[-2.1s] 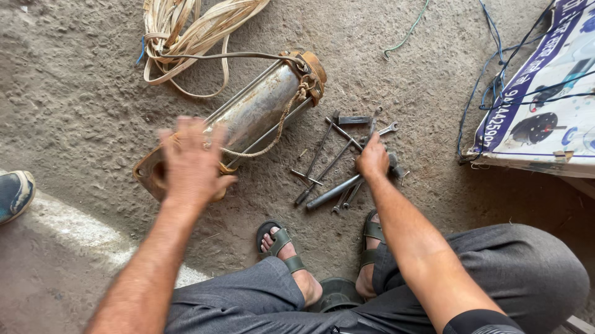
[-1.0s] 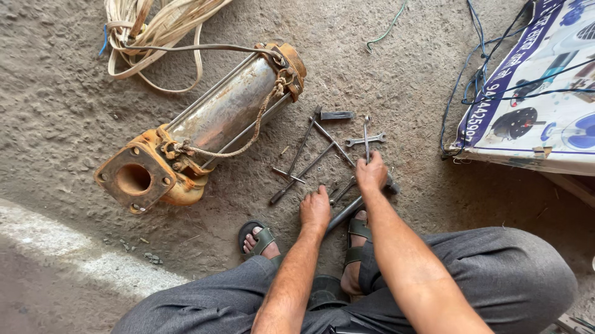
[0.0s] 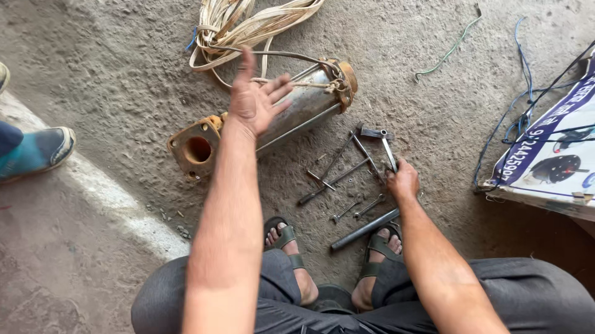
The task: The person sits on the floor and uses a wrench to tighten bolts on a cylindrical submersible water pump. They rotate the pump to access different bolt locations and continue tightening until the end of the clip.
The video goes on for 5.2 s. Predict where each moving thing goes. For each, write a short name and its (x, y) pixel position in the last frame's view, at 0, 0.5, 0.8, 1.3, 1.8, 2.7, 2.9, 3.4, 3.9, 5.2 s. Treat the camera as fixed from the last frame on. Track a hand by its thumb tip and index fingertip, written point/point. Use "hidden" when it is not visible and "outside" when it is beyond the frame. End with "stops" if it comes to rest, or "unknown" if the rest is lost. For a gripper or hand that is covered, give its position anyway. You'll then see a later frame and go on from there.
long offset ring spanner: (392, 162) (346, 136) (339, 127) (367, 71) (375, 66) (392, 97) (391, 105) (390, 121) stops
silver open-ended wrench: (400, 182) (327, 158) (284, 173) (243, 189) (245, 179) (248, 183) (246, 182) (243, 182) (229, 193) (249, 177)
short twisted beige rope: (284, 83) (269, 81) stops
left hand: (247, 66)/(262, 83) (339, 163)/(339, 156) (298, 161)/(294, 155) (266, 165)/(261, 162) (259, 157)/(257, 159) (261, 167)/(254, 165) (265, 172)/(258, 168) (267, 176)/(261, 172) (248, 174)/(247, 171) (257, 166)/(271, 173)
right hand: (385, 168)/(395, 164) (332, 150)/(339, 149) (329, 140)/(333, 144) (367, 94)/(374, 109) (376, 82)/(384, 87) (402, 99)/(406, 101) (397, 109)/(399, 109) (396, 129)/(399, 127) stops

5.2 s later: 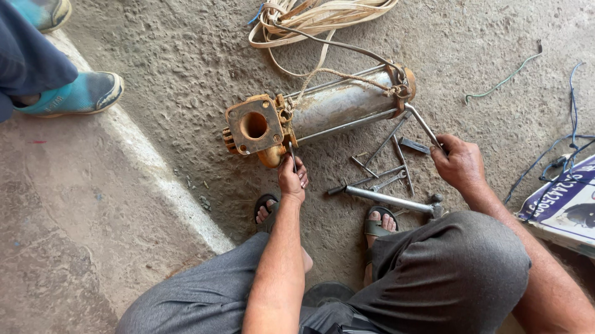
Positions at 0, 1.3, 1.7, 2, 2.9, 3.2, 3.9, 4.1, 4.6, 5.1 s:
long offset ring spanner: (432, 137) (402, 132) (415, 136) (424, 140) (400, 130) (422, 122) (421, 135) (404, 134) (409, 123) (416, 133)
left hand: (286, 154)/(299, 164) (283, 162)/(293, 179) (284, 156)/(295, 170) (285, 154)/(296, 169) (282, 156)/(293, 174) (282, 153)/(294, 171) (281, 154)/(293, 172) (281, 154)/(293, 172) (290, 164)/(278, 154) (294, 164)/(279, 148)
right hand: (432, 147)/(436, 140) (396, 124)/(400, 127) (408, 139)/(413, 129) (412, 130)/(415, 133) (393, 125)/(404, 123) (414, 121)/(417, 124) (415, 130)/(412, 133) (404, 135)/(408, 142) (407, 117)/(409, 119) (406, 122)/(410, 122)

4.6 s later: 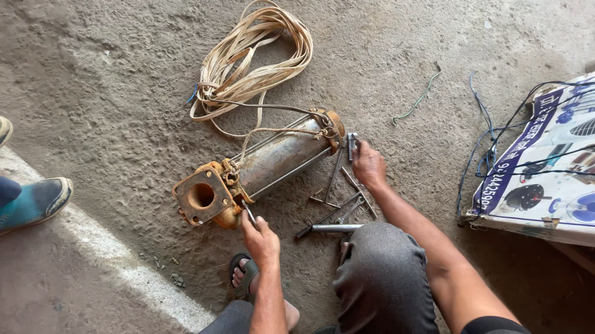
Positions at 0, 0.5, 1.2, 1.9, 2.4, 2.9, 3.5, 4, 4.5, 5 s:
silver open-ended wrench: (252, 217) (252, 217) (247, 207) (252, 207) (250, 199) (250, 202) (248, 203) (248, 205) (252, 211) (256, 213)
left hand: (257, 217)/(243, 210) (260, 216)/(243, 204) (252, 210)/(245, 199) (258, 210)/(243, 197) (258, 206)/(243, 193) (257, 207)/(243, 194) (255, 210)/(240, 195) (256, 210)/(243, 196) (261, 215)/(239, 202) (269, 217)/(240, 202)
right hand: (352, 147)/(355, 148) (353, 151)/(357, 150) (352, 148)/(355, 153) (340, 133)/(342, 143) (339, 133)/(340, 140) (337, 134)/(339, 141) (341, 139)/(339, 144) (336, 137)/(336, 142) (353, 145)/(355, 148) (354, 147)/(362, 151)

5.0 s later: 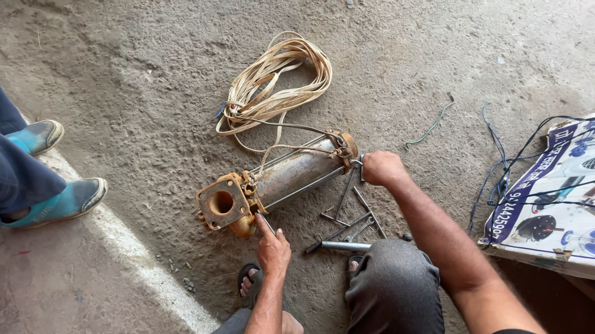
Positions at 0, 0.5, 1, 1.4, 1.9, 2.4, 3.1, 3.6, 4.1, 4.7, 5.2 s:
long offset ring spanner: (372, 171) (372, 155) (367, 176) (366, 174) (366, 174) (370, 178) (375, 171) (370, 160) (378, 168) (377, 162) (383, 155)
left hand: (280, 231)/(253, 214) (269, 226)/(253, 209) (275, 227)/(254, 212) (271, 228)/(255, 214) (275, 227)/(267, 223) (272, 229)/(260, 217) (281, 222)/(258, 214) (276, 220)/(261, 211) (278, 222)/(262, 213) (278, 223)/(265, 212) (280, 220)/(265, 210)
right hand: (367, 169)/(374, 173) (365, 155)/(361, 158) (348, 155)/(352, 166) (351, 161)/(351, 163) (349, 158)/(351, 163) (352, 162)/(354, 170) (368, 168)/(375, 176) (363, 157)/(367, 160) (373, 166)/(377, 170) (372, 163)/(378, 158) (380, 158)/(383, 163)

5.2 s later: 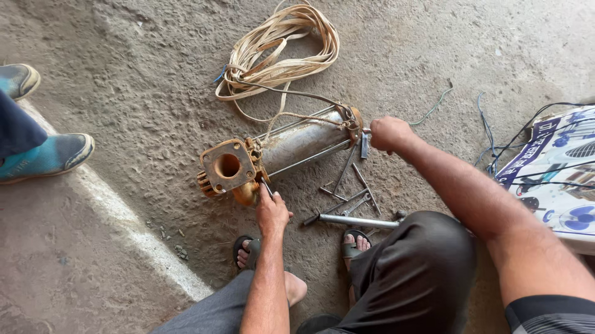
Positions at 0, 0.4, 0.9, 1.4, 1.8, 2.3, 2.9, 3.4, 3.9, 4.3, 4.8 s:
long offset ring spanner: (382, 135) (384, 155) (368, 149) (381, 149) (360, 152) (387, 146) (366, 150) (379, 144) (392, 155) (389, 161) (378, 145)
right hand: (379, 138)/(381, 143) (371, 145)/(373, 149) (364, 145)/(369, 141) (370, 148)/(375, 151) (353, 147)/(353, 147) (377, 144)/(381, 143) (362, 154)/(364, 157) (374, 145)/(375, 134) (379, 148)/(382, 149) (371, 152)/(373, 152) (371, 142)/(374, 146)

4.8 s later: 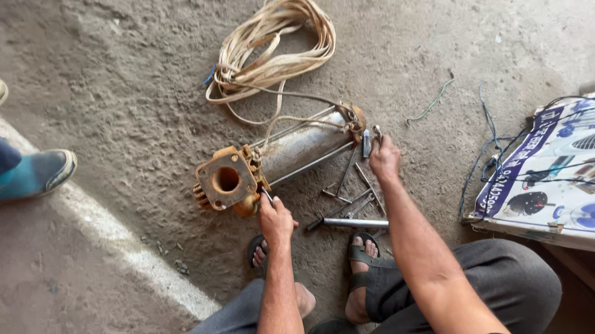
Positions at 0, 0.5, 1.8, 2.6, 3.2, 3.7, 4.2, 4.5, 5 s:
long offset ring spanner: (379, 141) (390, 154) (368, 162) stops
right hand: (372, 139)/(374, 142) (370, 142)/(375, 145) (363, 135)/(361, 139) (359, 135)/(357, 142) (358, 136)/(358, 138) (360, 134)/(360, 141) (357, 134)/(358, 140) stops

